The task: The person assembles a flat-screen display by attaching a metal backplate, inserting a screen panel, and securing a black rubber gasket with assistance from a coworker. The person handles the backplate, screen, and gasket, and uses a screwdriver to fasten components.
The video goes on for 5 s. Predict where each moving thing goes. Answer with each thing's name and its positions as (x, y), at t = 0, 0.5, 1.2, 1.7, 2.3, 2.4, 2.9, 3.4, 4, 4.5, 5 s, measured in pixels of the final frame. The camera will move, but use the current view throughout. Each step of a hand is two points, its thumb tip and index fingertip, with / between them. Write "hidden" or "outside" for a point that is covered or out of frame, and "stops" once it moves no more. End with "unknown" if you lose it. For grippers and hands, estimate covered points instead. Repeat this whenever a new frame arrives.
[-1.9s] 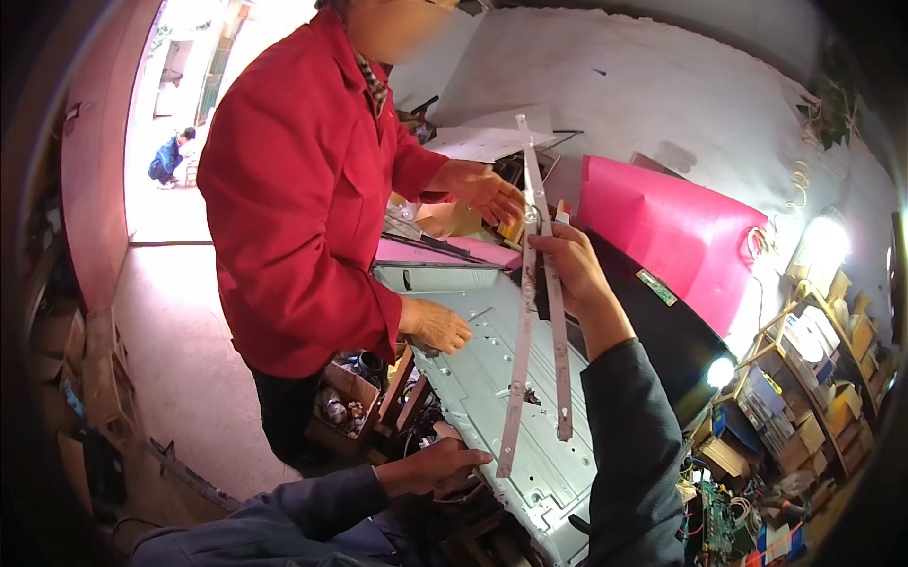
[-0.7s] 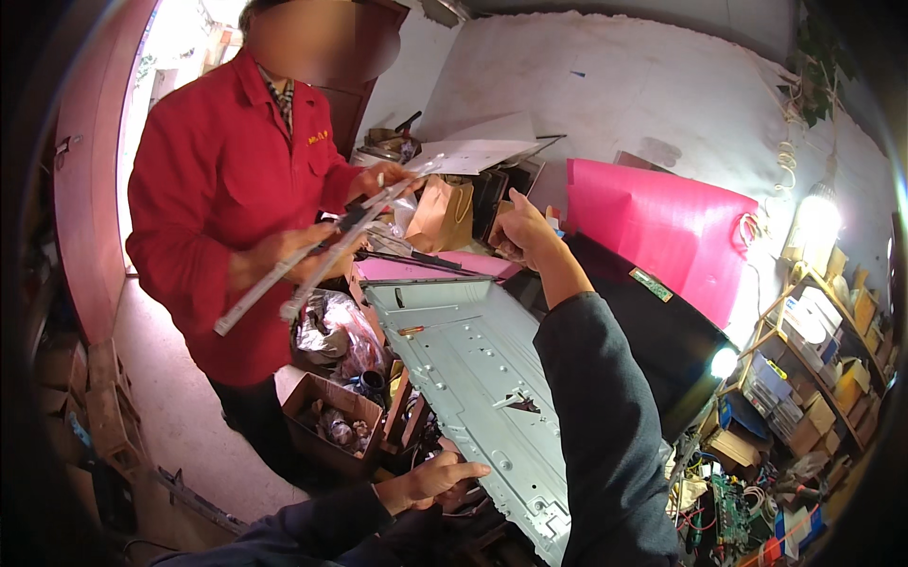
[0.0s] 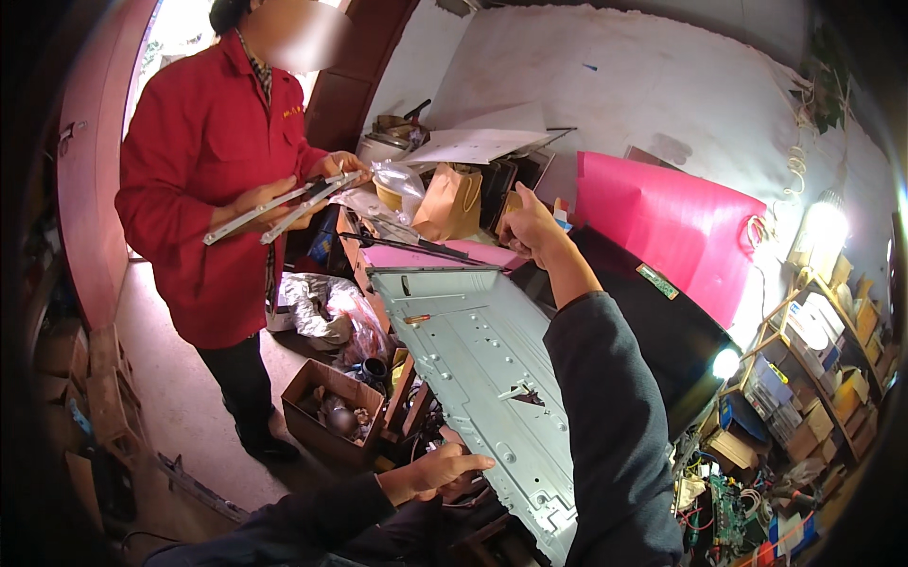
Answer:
gray metal backplate: (502, 383) (504, 385) (507, 388) (508, 390) (507, 387) (507, 386) (506, 384) (523, 393) (516, 394) (526, 378) (516, 382)
left hand: (491, 459)/(494, 468) (494, 458)/(498, 466) (492, 463)/(494, 472) (491, 463)/(495, 471) (489, 464)/(488, 474) (489, 464)/(484, 476) (482, 458)/(485, 469) (476, 474)/(489, 477) stops
right hand: (506, 225)/(520, 187) (505, 227)/(519, 188) (506, 237)/(518, 195) (506, 236)/(520, 197) (507, 250)/(515, 212) (511, 252)/(520, 215) (543, 274)/(547, 238) (803, 297)/(795, 271) (597, 372)/(587, 370) (421, 330)/(414, 317) (441, 332)/(444, 327)

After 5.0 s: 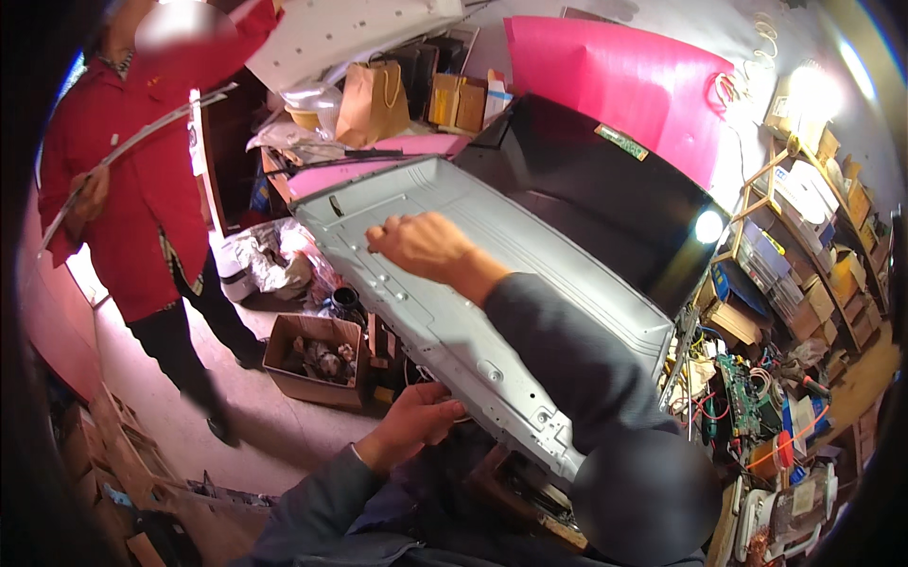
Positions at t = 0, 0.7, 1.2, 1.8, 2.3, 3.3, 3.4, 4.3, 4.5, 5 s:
gray metal backplate: (490, 276) (497, 305) (491, 306) (489, 295) (496, 300) stops
left hand: (461, 405)/(473, 396) (453, 402)/(455, 392) (444, 398)/(452, 390) (472, 424)/(483, 402) (421, 352)/(463, 385) (474, 321)/(525, 339) (481, 325)/(532, 337) (461, 412)/(481, 433) (453, 417)/(464, 439) (442, 399)/(457, 407)
right hand: (385, 245)/(388, 238) (715, 378)/(716, 373) (689, 385)/(695, 380) (597, 410)/(597, 395) (587, 397)/(586, 380) (498, 396)/(504, 383) (503, 398)/(506, 385) (690, 358)/(694, 359) (682, 364)/(685, 363) (675, 361)/(677, 360)

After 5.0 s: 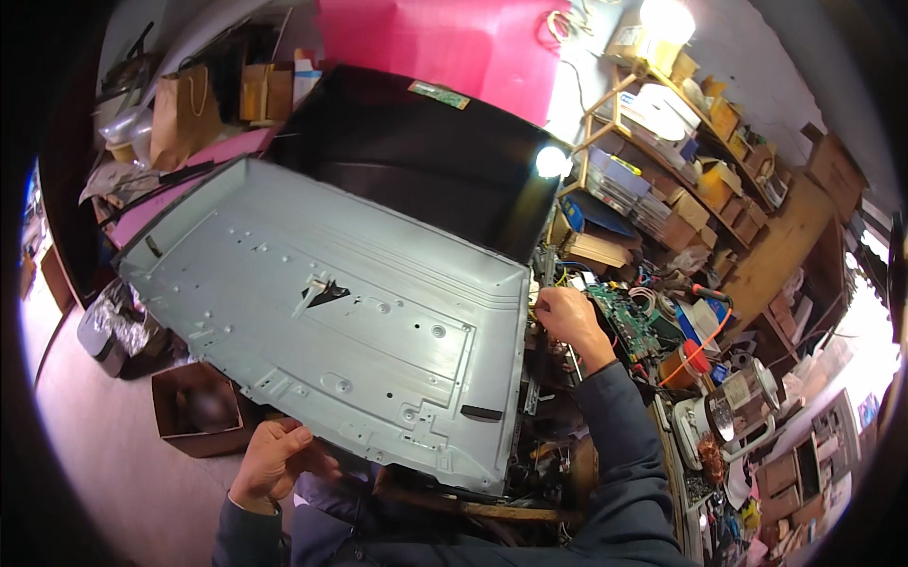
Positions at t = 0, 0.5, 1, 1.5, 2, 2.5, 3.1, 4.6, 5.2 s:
black screen panel: (420, 162) (420, 162) (420, 162) (420, 162) (420, 162) (419, 162) (423, 161) (420, 110) (412, 119)
left hand: (304, 430)/(324, 432) (328, 426)/(344, 419) (326, 415)/(343, 411) (334, 414)/(348, 403) (312, 417)/(324, 408) (308, 416)/(312, 395) (307, 411)/(312, 387) (313, 407)/(317, 382) (331, 393)/(337, 373)
right hand: (542, 310)/(544, 307) (545, 274)/(550, 271) (541, 251)/(545, 253) (555, 237)/(557, 240) (557, 215)/(567, 214) (550, 199)/(557, 205) (540, 182)/(542, 185) (564, 107)/(571, 93) (587, 138)/(593, 125)

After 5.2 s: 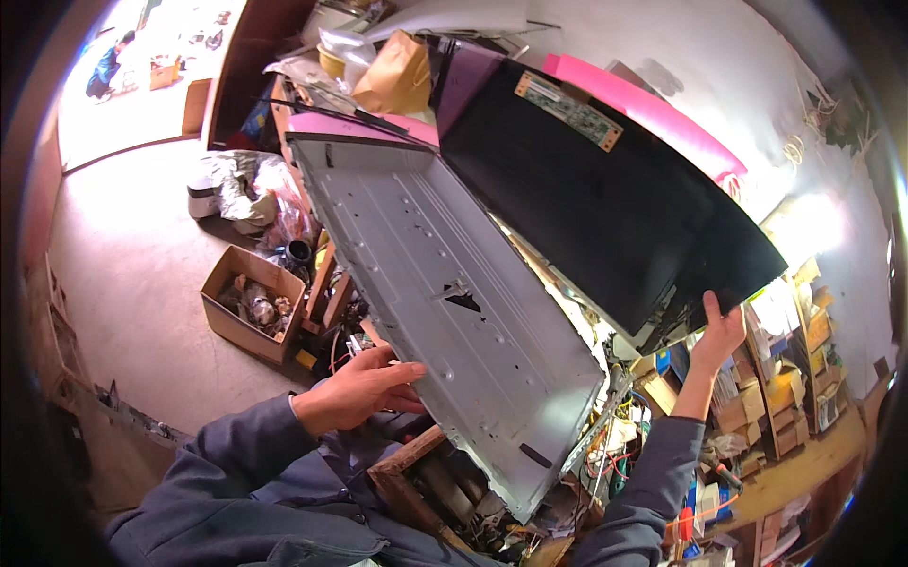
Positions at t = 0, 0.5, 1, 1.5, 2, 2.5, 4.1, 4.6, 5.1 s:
gray metal backplate: (451, 303) (443, 294) (433, 344) (419, 358) stops
black screen panel: (593, 206) (504, 226) (477, 275) (462, 269) (484, 270) (503, 266) (483, 290) (467, 282) (465, 273)
left hand: (420, 369)/(426, 358) (415, 382)/(427, 366) (423, 369)/(433, 353) (369, 319)/(388, 325) (377, 166)/(388, 168) (402, 170)/(413, 168) (355, 225)/(377, 225) (365, 214)/(386, 220) (361, 206)/(380, 211)
right hand: (708, 291)/(717, 283) (640, 379)/(649, 386) (606, 413)/(614, 422) (605, 416)/(609, 420) (617, 405)/(624, 403) (646, 430)/(631, 405) (624, 442)/(620, 417) (625, 429)/(612, 407) (620, 428)/(611, 412)

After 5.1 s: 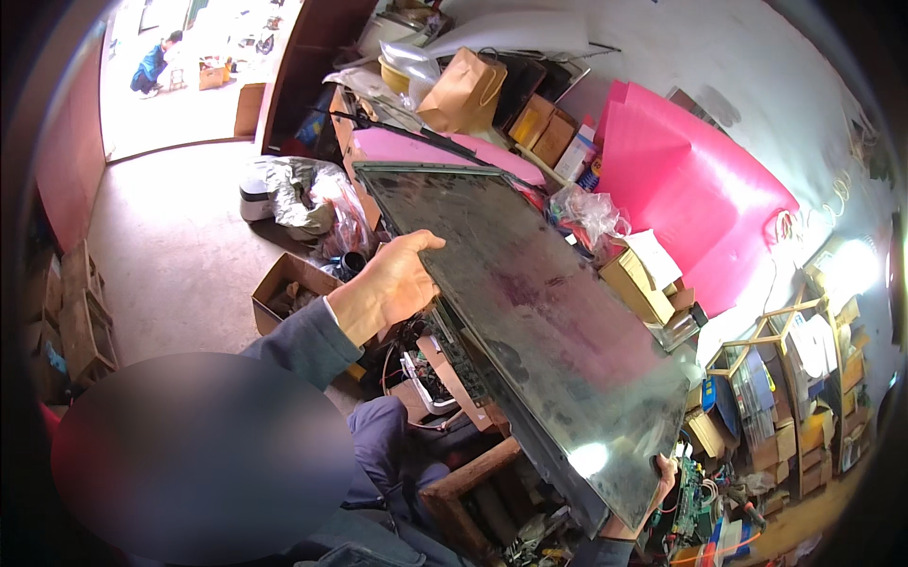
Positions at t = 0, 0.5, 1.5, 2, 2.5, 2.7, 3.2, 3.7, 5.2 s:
black screen panel: (545, 315) (543, 309) (533, 315) (538, 330) (541, 331) (545, 329) (529, 327) (520, 324) (561, 363)
left hand: (443, 239)/(460, 243) (439, 237)/(456, 243) (401, 248)/(419, 266) (379, 249)/(406, 264) (380, 253)/(405, 263) (381, 254)/(406, 261) (395, 272)/(418, 268) (401, 285)/(407, 276) (411, 288)/(414, 275)
right hand: (665, 466)/(659, 450) (665, 458)/(662, 438) (658, 476)/(657, 459) (646, 452)/(643, 441) (647, 466)/(648, 444) (646, 462)/(650, 439) (643, 462)/(661, 438) (635, 464)/(645, 442) (606, 495)/(616, 475)

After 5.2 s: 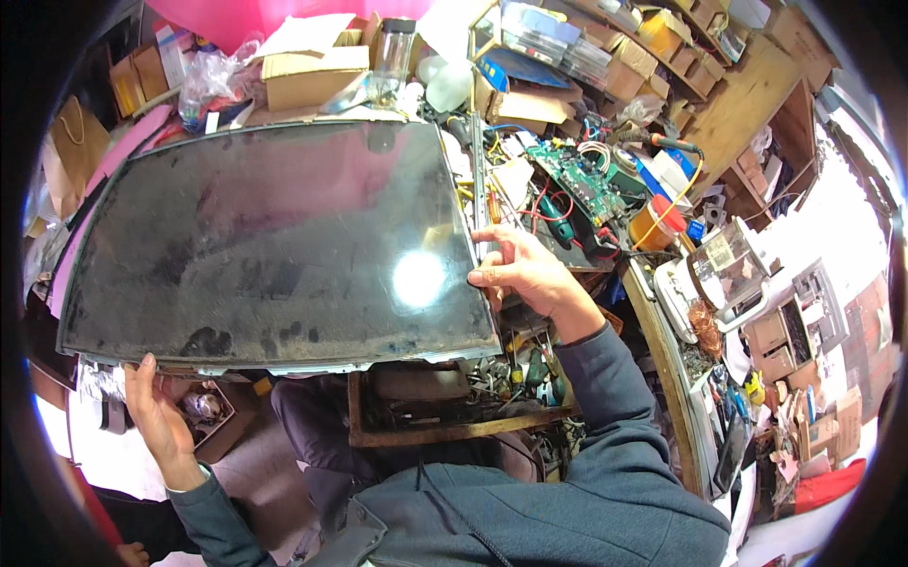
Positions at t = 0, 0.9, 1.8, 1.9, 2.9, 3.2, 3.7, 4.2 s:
black screen panel: (270, 238) (255, 238) (221, 242) (216, 244) (218, 246) (222, 242) (216, 250) (260, 248)
left hand: (144, 360)/(140, 344) (142, 359)/(139, 339) (156, 354)/(143, 333) (155, 354)/(142, 332) (155, 347)/(141, 326) (157, 348)/(142, 325) (154, 359)/(134, 332) (141, 364)/(125, 342)
right hand: (475, 278)/(470, 242) (456, 159)/(452, 145) (463, 169)/(457, 157) (466, 171)/(459, 158) (466, 172)/(461, 157) (468, 172)/(462, 157) (467, 175)/(460, 161) (498, 239)/(494, 221)

